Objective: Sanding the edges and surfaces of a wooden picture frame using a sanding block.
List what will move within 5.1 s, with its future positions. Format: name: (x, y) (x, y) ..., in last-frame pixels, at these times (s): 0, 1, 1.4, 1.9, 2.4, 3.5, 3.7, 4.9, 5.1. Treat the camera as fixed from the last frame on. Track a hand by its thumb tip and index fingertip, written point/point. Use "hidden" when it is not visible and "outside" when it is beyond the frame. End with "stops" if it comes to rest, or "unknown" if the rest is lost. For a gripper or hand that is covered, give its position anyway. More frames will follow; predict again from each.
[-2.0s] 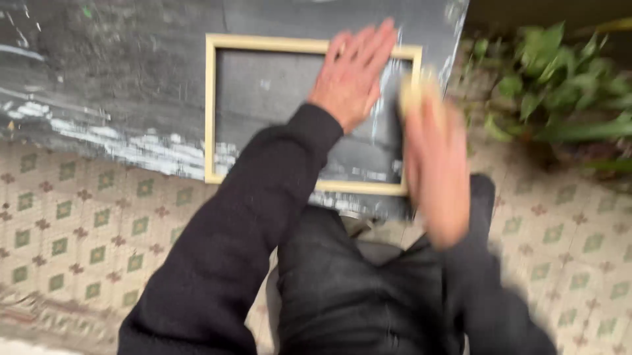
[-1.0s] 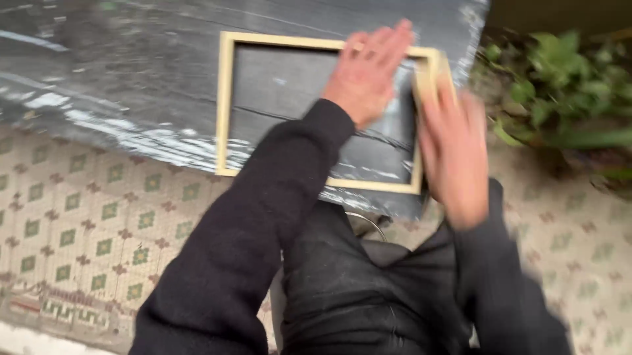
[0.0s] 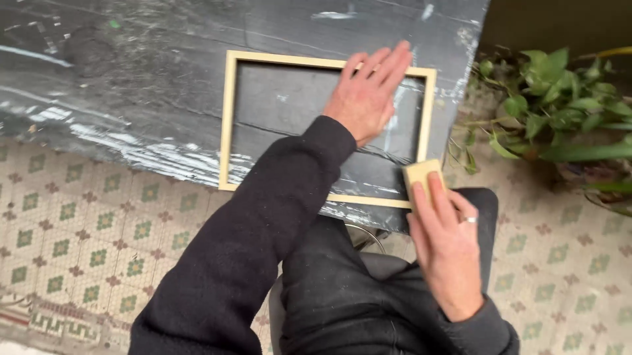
light wooden picture frame: (327, 129) (329, 130) (332, 132) (325, 134) (325, 142) (345, 147) (345, 146) (358, 136) (360, 137)
yellow sanding block: (433, 207) (438, 175) (445, 134) (445, 125) (506, 167) (450, 108) (430, 97) (436, 138) (516, 143)
left hand: (391, 102)/(409, 53) (390, 101)/(409, 55) (392, 111)/(410, 64) (388, 109)/(408, 63) (383, 105)/(403, 53) (342, 100)/(339, 52) (376, 83)/(386, 40) (387, 87)/(397, 43) (350, 87)/(346, 42)
right hand: (419, 207)/(421, 171) (419, 171)/(427, 137) (426, 156)/(431, 121) (425, 161)/(429, 125) (485, 162)/(507, 128) (428, 122)/(436, 84) (415, 112)/(416, 75) (423, 161)/(424, 121) (516, 139)/(518, 109)

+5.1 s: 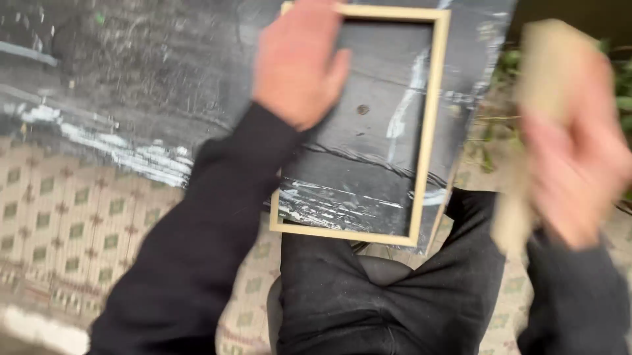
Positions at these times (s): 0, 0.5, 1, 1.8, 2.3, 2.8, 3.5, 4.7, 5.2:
light wooden picture frame: (355, 123) (340, 145) (356, 65) (444, 113) (445, 128) (445, 130) (435, 144) (445, 150) (438, 185)
yellow sanding block: (543, 128) (523, 278) (431, 185) (379, 170) (432, 159) (431, 199) (362, 190) (393, 214) (393, 179)
left hand: (342, 64)/(334, 8) (267, 149)/(252, 132) (315, 187)/(287, 167) (342, 213)/(321, 189) (341, 219)/(324, 192) (340, 214)/(322, 189) (343, 217)/(328, 194) (331, 227)/(320, 201) (340, 232)/(333, 198)
right hand: (544, 122)/(549, 84) (553, 259)/(520, 235) (422, 219)/(429, 179) (403, 201)/(387, 170) (420, 211)/(398, 193) (407, 233)/(384, 201) (388, 222)/(377, 198) (402, 236)/(384, 210) (421, 216)/(413, 178)

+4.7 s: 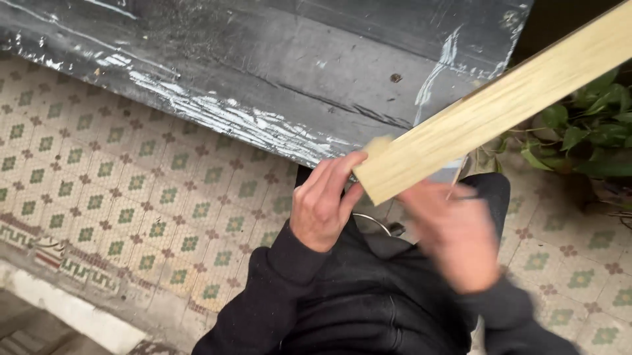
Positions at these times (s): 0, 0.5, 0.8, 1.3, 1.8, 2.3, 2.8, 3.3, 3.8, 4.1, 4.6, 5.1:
light wooden picture frame: (474, 118) (463, 152) (452, 166) (460, 178) (455, 179) (426, 156) (410, 135) (329, 7) (331, 7) (339, 5) (336, 5) (341, 23)
yellow sanding block: (415, 187) (417, 161) (401, 167) (451, 149) (462, 169) (438, 174) (453, 166) (447, 145) (445, 153) (462, 148) (458, 144) (414, 173)
left hand: (361, 182)/(360, 152) (369, 186)/(371, 150) (367, 189)/(363, 154) (357, 192)/(354, 160) (345, 199)/(346, 171) (342, 194)/(334, 168) (315, 191)/(317, 170) (303, 124)/(301, 113) (305, 117)/(305, 106) (307, 120)/(305, 110) (310, 121)/(309, 110) (324, 120)/(318, 111)
right hand: (419, 209)/(407, 181) (438, 198)/(436, 161) (436, 208)/(432, 179) (390, 217)/(386, 193) (458, 188)/(454, 145) (430, 204)/(415, 184) (435, 187)/(418, 147) (438, 170)/(421, 133) (448, 168)/(423, 137) (443, 170)/(433, 134) (450, 165)/(436, 135) (431, 177)/(415, 150)

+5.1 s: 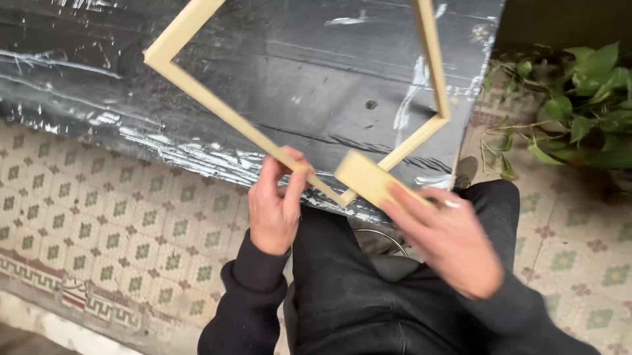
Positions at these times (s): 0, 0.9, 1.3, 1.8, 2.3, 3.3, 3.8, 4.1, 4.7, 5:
light wooden picture frame: (316, 64) (369, 85) (376, 95) (370, 93) (363, 76) (357, 78) (361, 79) (365, 83) (365, 91) (361, 91)
yellow sanding block: (407, 202) (415, 207) (410, 192) (418, 186) (438, 184) (407, 208) (415, 186) (393, 187) (398, 181) (390, 220)
left hand: (308, 158)/(303, 149) (327, 153)/(317, 136) (332, 157)/(317, 134) (329, 157)/(315, 133) (333, 153)/(317, 132) (329, 154)/(313, 131) (327, 153)/(315, 135) (329, 152)/(316, 134) (324, 149)/(317, 135) (325, 156)/(320, 137)
right hand: (425, 205)/(405, 179) (410, 234)/(399, 206) (418, 221)/(406, 193) (419, 220)/(406, 190) (421, 216)/(413, 186) (402, 233)/(392, 203) (398, 216)/(396, 182) (386, 215)/(383, 183) (384, 212)/(390, 178) (386, 241)/(381, 209)

